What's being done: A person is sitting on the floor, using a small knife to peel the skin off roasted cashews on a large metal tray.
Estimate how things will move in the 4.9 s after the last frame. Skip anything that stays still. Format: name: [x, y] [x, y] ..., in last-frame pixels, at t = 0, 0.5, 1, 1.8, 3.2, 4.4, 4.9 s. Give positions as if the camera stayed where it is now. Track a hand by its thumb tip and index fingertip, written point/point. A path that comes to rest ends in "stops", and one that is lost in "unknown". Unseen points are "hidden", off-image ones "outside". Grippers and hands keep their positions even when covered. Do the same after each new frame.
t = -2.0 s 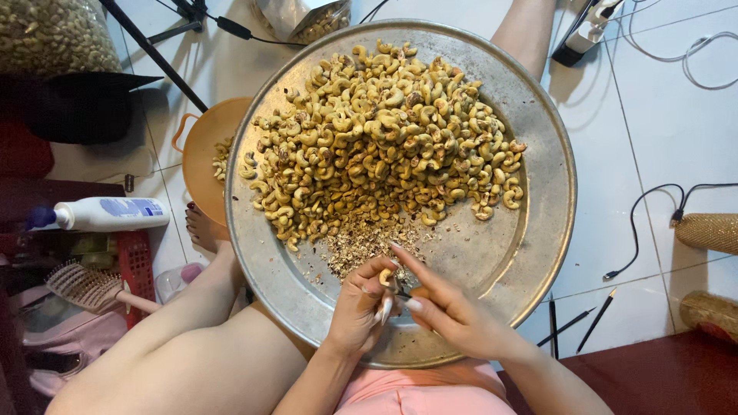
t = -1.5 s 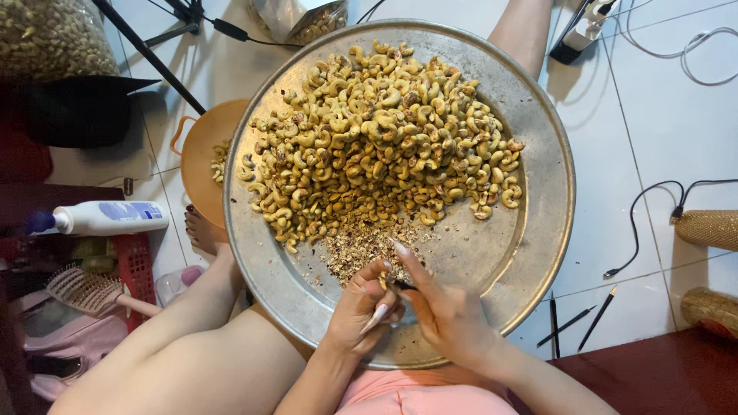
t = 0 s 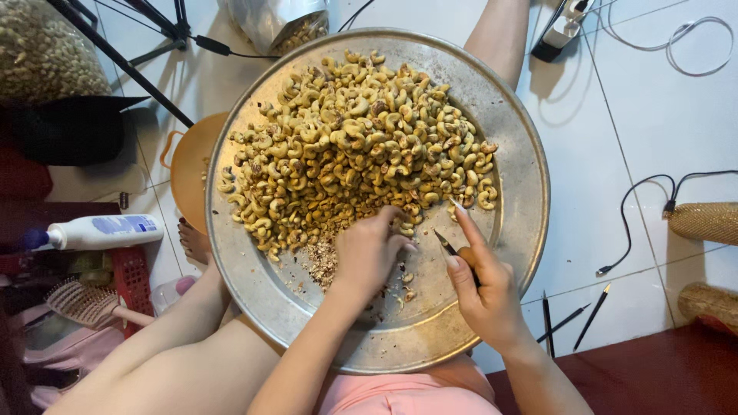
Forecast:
small peeling knife: [454, 254] [461, 256] [457, 257] [443, 262] [363, 303] [367, 301] [376, 298]
roasted cashew: hidden [396, 239] [391, 244] [383, 250] [346, 292] [347, 293] [341, 280]
left hand: [404, 232]/[400, 214] [384, 233]/[395, 232] [401, 221]/[406, 214] [376, 248]/[383, 245] [349, 301]/[351, 283] [353, 303]/[351, 281] [343, 290]/[345, 268]
right hand: [451, 258]/[461, 210] [458, 261]/[462, 214] [453, 262]/[459, 214] [440, 267]/[438, 220] [364, 310]/[347, 268] [372, 307]/[360, 268] [374, 306]/[370, 263]

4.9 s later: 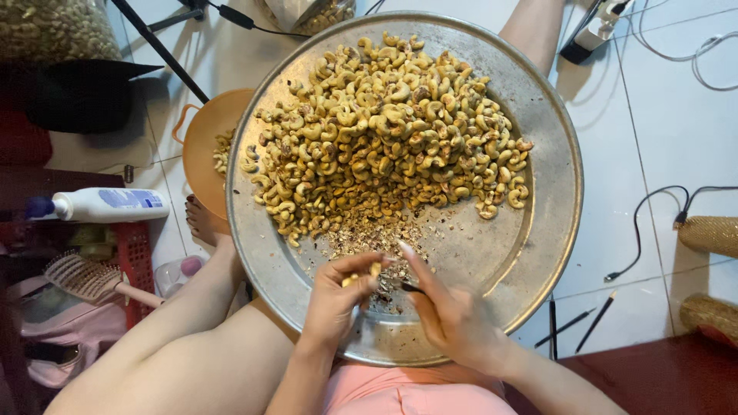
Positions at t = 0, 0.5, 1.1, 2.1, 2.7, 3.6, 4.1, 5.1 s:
small peeling knife: [415, 289] [434, 276] [496, 255] [481, 246] [411, 291] [421, 276] [412, 288] [406, 291]
roasted cashew: [375, 269] [134, 145] hidden hidden hidden hidden hidden hidden
roasted cashew: hidden hidden hidden [408, 203] [376, 266] [370, 260] [371, 270] [377, 275]
left hand: [377, 279]/[379, 257] [114, 141]/[131, 134] [428, 225]/[439, 190] [414, 208]/[427, 189] [368, 270]/[395, 261] [372, 266]/[382, 254] [371, 282]/[382, 268] [382, 286]/[386, 274]
right hand: [411, 298]/[412, 253] [435, 281]/[435, 232] [492, 262]/[501, 213] [479, 254]/[482, 208] [409, 296]/[395, 244] [419, 284]/[414, 230] [411, 297]/[397, 244] [407, 300]/[387, 258]

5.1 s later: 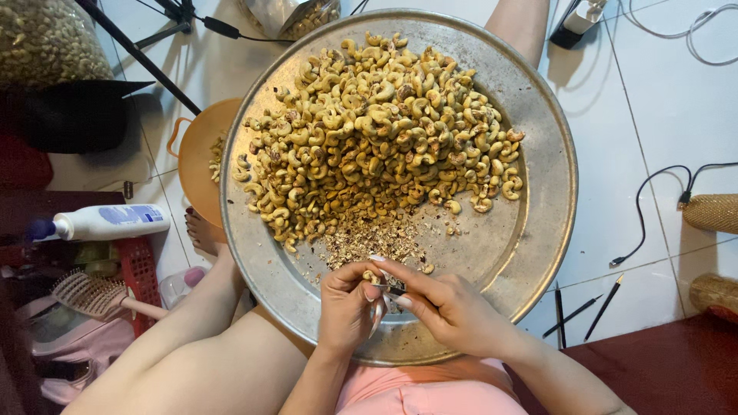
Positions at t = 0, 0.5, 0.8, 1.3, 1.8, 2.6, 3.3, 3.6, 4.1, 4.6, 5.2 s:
small peeling knife: [398, 292] [396, 286] [394, 288] [392, 293] [393, 292] [412, 283] [391, 296] [387, 294] [392, 295] [392, 293] [400, 288]
roasted cashew: [370, 277] [370, 280] [367, 282] [361, 284] [368, 289] [354, 283] [366, 293] [364, 292] [365, 285] stops
left hand: [376, 288]/[380, 275] [377, 289]/[381, 279] [372, 293]/[378, 279] [366, 294]/[374, 281] [376, 297]/[376, 283] [354, 291]/[358, 273] [359, 303]/[377, 284] [357, 300]/[372, 281] [366, 296]/[374, 283] [370, 297]/[376, 283] [375, 291]/[371, 272]
right hand: [400, 300]/[377, 259] [397, 297]/[375, 262] [397, 300]/[374, 264] [397, 302]/[374, 269] [397, 301]/[374, 269] [412, 293]/[391, 247] [395, 303]/[373, 262] [403, 289]/[378, 269] [397, 304]/[375, 267] [396, 304]/[374, 267] [404, 298]/[385, 254]

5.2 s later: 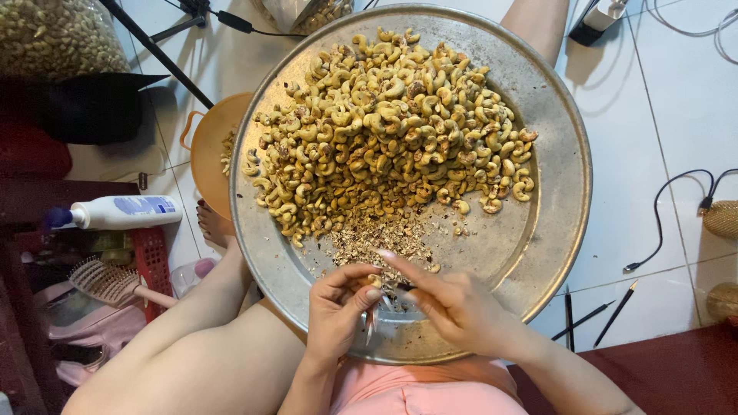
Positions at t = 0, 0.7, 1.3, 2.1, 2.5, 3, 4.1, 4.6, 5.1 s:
small peeling knife: [406, 288] [399, 286] [414, 278] [391, 291] stops
roasted cashew: [375, 281] [377, 284] [364, 268] [371, 283] [373, 285] [371, 283] [370, 289] [375, 287] [373, 284]
left hand: [380, 290]/[377, 271] [380, 293]/[381, 274] [356, 270]/[375, 259] [366, 291]/[386, 272] [364, 294]/[384, 283] [366, 290]/[380, 281] [359, 290]/[377, 286] [370, 288]/[380, 298] [371, 284]/[379, 293]
right hand: [409, 298]/[391, 253] [406, 296]/[386, 259] [414, 287]/[398, 242] [395, 302]/[371, 268] [397, 306]/[372, 266] [410, 299]/[387, 266] [397, 310]/[370, 277] [402, 305]/[373, 278] [400, 305]/[373, 277]

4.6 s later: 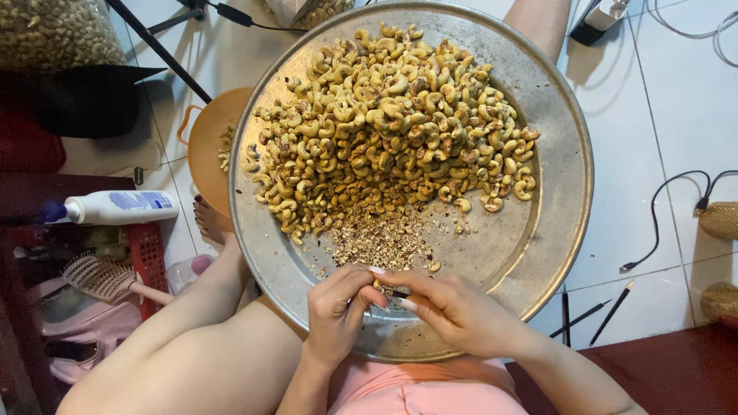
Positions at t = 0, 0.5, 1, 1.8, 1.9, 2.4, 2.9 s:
left hand: [373, 286]/[382, 296] [373, 281]/[381, 290] [372, 283]/[379, 293] [375, 283]/[379, 285] [375, 283]/[373, 274] [374, 276]/[375, 277] [381, 280]/[383, 286]

